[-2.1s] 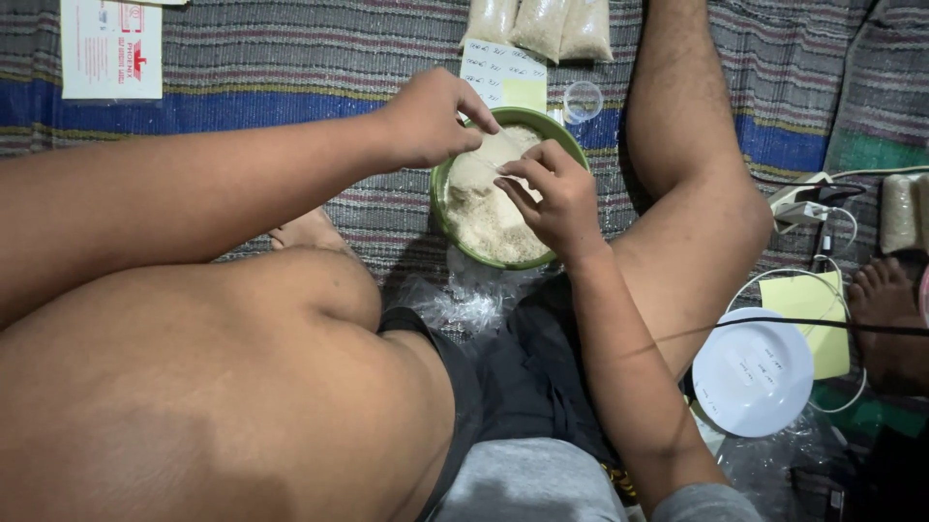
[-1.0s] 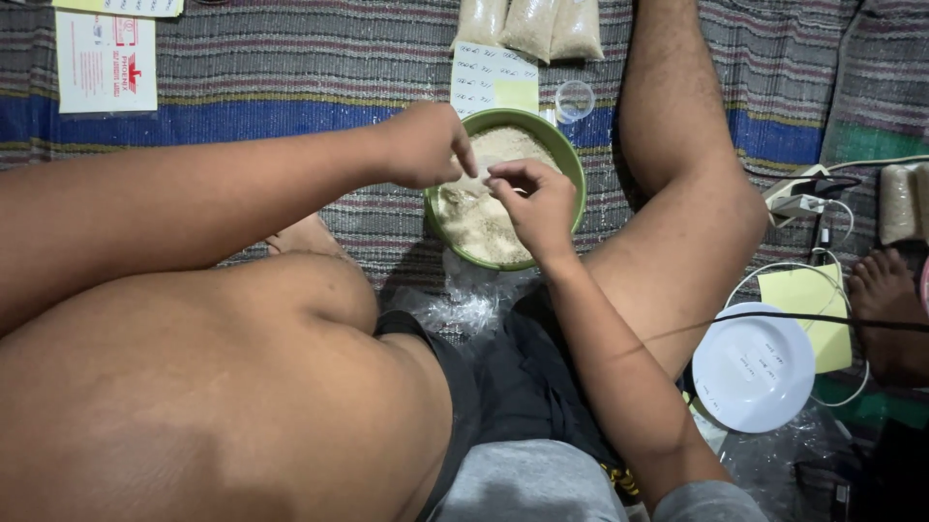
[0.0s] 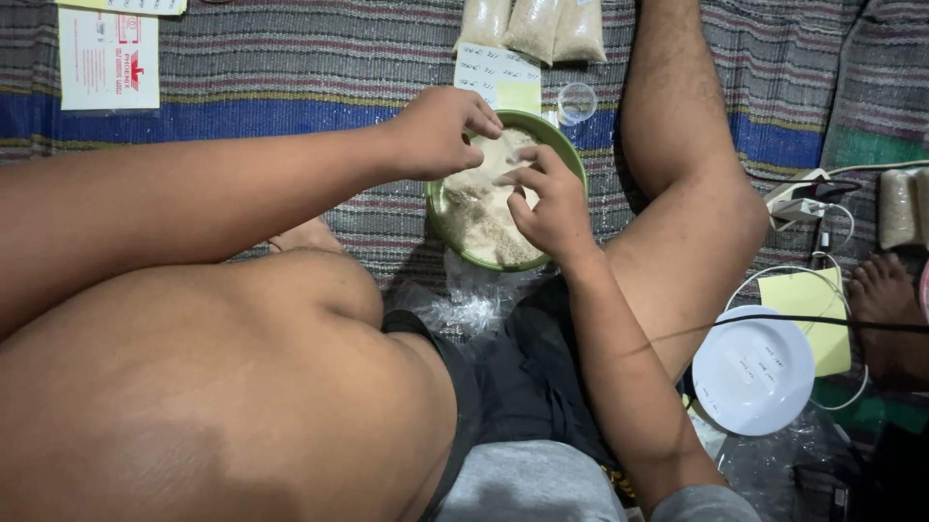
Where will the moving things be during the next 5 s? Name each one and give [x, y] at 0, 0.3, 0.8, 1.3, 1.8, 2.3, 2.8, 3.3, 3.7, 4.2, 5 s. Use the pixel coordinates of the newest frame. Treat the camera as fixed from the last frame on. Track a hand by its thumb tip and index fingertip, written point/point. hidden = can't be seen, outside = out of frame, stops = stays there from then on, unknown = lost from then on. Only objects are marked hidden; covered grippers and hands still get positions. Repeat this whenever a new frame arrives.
small clear plastic bag of rice: [479, 168] [475, 170] [483, 170] [492, 167] [491, 167] [497, 174] [494, 174] [484, 180] [495, 177] [501, 172] [501, 170]
left hand: [466, 152]/[493, 139] [466, 151]/[493, 139] [460, 156]/[483, 139] [467, 164]/[492, 141] [475, 165]/[500, 141] [483, 170]/[508, 152] [480, 168]/[507, 149] [478, 168]/[501, 147] [482, 171]/[509, 154] [485, 167]/[510, 146] [484, 159]/[507, 135]
right hand: [518, 194]/[500, 184] [508, 202]/[494, 182] [516, 209]/[510, 178] [575, 126]/[552, 113] [573, 106]/[546, 88] [566, 112]/[541, 96] [538, 147]/[522, 114] [503, 217]/[515, 196] [554, 132]/[542, 119] [562, 107]/[547, 89] [558, 116]/[544, 93]

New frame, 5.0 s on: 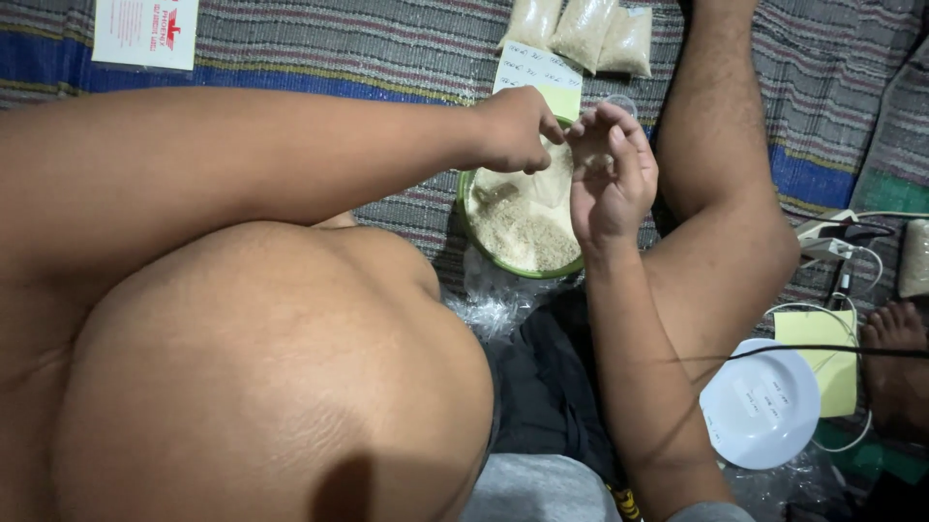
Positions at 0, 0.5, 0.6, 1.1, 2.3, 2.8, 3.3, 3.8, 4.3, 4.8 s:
left hand: [530, 166]/[553, 145] [532, 168]/[553, 147] [531, 168]/[558, 147] [532, 170]/[557, 150] [524, 169]/[550, 154] [519, 173]/[547, 155] [512, 171]/[542, 148] [522, 169]/[552, 149] stops
right hand: [618, 134]/[606, 109] [616, 144]/[594, 116] [611, 149]/[592, 127] [583, 153]/[567, 148] [594, 156]/[582, 166] [538, 195]/[548, 175] [553, 210]/[538, 193] [642, 124]/[617, 108] [649, 118]/[616, 91] [642, 119]/[608, 89]

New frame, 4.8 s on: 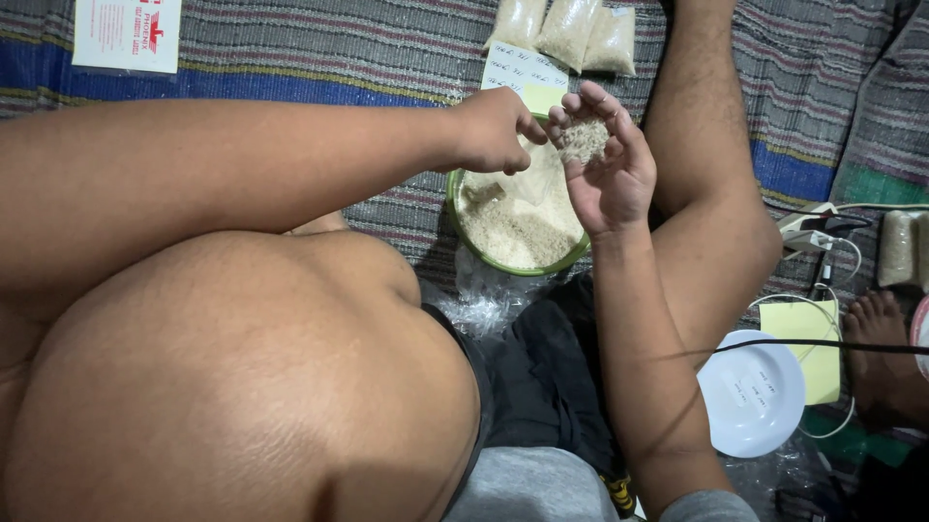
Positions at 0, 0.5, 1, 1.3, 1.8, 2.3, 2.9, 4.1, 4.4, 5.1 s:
right hand: [622, 117]/[588, 88] [619, 119]/[585, 91] [604, 141]/[565, 98] [624, 181]/[576, 91] [519, 210]/[522, 182] [601, 135]/[576, 128] [610, 115]/[580, 101] [611, 118]/[582, 100] [602, 123]/[575, 97] [543, 163]/[547, 149]

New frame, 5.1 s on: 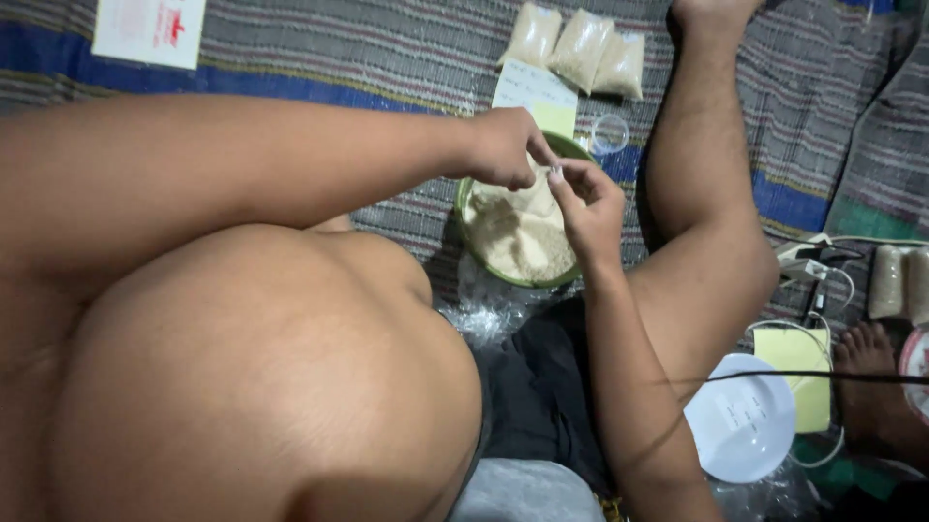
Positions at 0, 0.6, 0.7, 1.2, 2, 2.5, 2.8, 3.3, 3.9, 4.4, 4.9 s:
right hand: [548, 179]/[553, 166] [558, 182]/[568, 167] [555, 186]/[569, 171] [556, 191]/[575, 177] [570, 187]/[576, 169] [552, 209]/[541, 214] [558, 219]/[558, 210] [563, 188]/[559, 178] [632, 154]/[601, 132] [642, 156]/[612, 124] [635, 157]/[608, 123]

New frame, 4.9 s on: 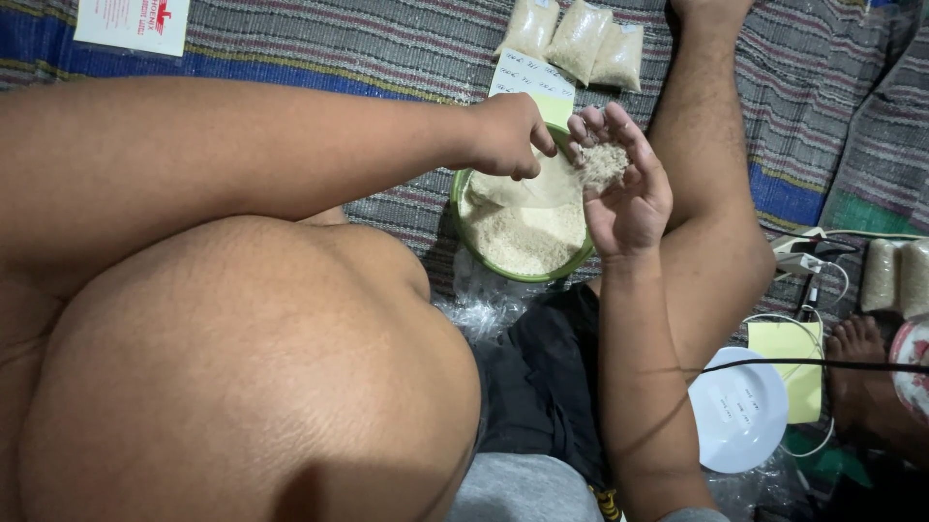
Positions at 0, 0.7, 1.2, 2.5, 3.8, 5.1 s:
right hand: [641, 145]/[613, 110] [629, 148]/[601, 107] [625, 149]/[597, 109] [586, 178]/[575, 167] [586, 177]/[587, 175] [537, 222]/[544, 200]

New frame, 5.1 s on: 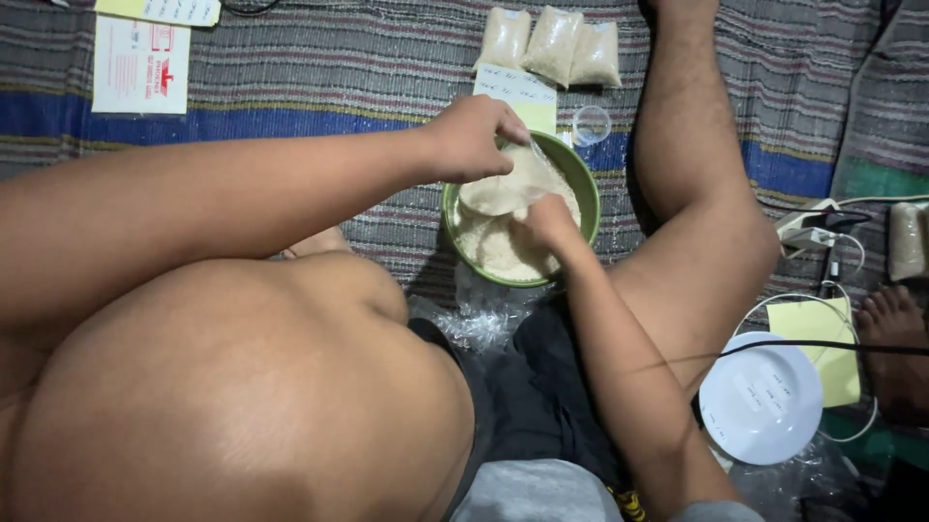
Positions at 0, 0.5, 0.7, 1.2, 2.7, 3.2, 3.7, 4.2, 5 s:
left hand: [497, 167]/[520, 150] [504, 178]/[531, 163] [504, 177]/[533, 163] [503, 179]/[536, 167] [506, 174]/[534, 163] [503, 175]/[535, 160] [495, 174]/[523, 159] [499, 172]/[524, 163] [498, 154]/[518, 142]
right hand: [529, 218]/[536, 194] [615, 139]/[589, 121] [622, 128]/[593, 103] [614, 127]/[581, 101] [593, 142]/[568, 103] [582, 159]/[554, 115] [568, 157]/[547, 134] [559, 170]/[563, 144] [535, 189]/[546, 187]

